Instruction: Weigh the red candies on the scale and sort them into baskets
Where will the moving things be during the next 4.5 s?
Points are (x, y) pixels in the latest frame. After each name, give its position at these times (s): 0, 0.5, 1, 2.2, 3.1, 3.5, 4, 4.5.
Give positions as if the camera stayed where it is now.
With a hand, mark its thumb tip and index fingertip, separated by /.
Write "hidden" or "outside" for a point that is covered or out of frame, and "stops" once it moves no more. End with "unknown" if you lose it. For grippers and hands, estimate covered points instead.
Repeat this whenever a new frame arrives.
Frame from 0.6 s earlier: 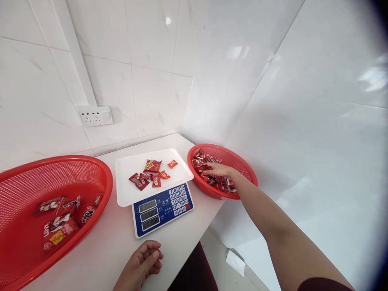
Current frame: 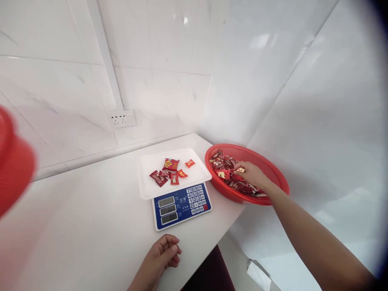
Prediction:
bunch of dark red candies: (160, 176) (160, 176) (160, 176) (163, 178) (90, 219) stops
red candy packet with yellow label: (171, 164) (171, 164) (171, 164) (171, 164) (171, 164) (173, 165) (101, 180) (87, 199)
red and white patterned candy packets: (240, 170) (227, 206) (186, 250) (192, 239) (191, 235) (191, 236) (190, 232) (191, 235)
left hand: (179, 243)/(178, 243) (186, 249)/(185, 233) (184, 240)/(184, 237) (166, 179)/(169, 173) (135, 174)/(135, 166) (173, 172)/(175, 158) (109, 183)/(109, 167) (187, 178)/(187, 175)
right hand: (235, 171)/(235, 171) (228, 203)/(227, 199) (183, 261)/(174, 237) (190, 239)/(189, 236) (190, 234)/(188, 233) stops

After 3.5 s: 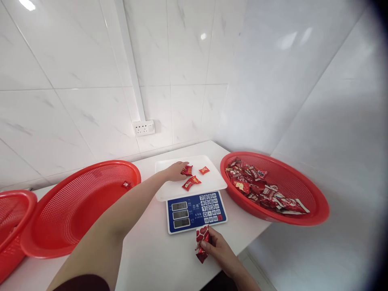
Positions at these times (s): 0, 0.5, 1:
red candy packet with yellow label: (187, 171) (126, 179) (115, 193)
left hand: (187, 177)/(190, 164) (132, 182)/(132, 168) (200, 184)/(201, 181)

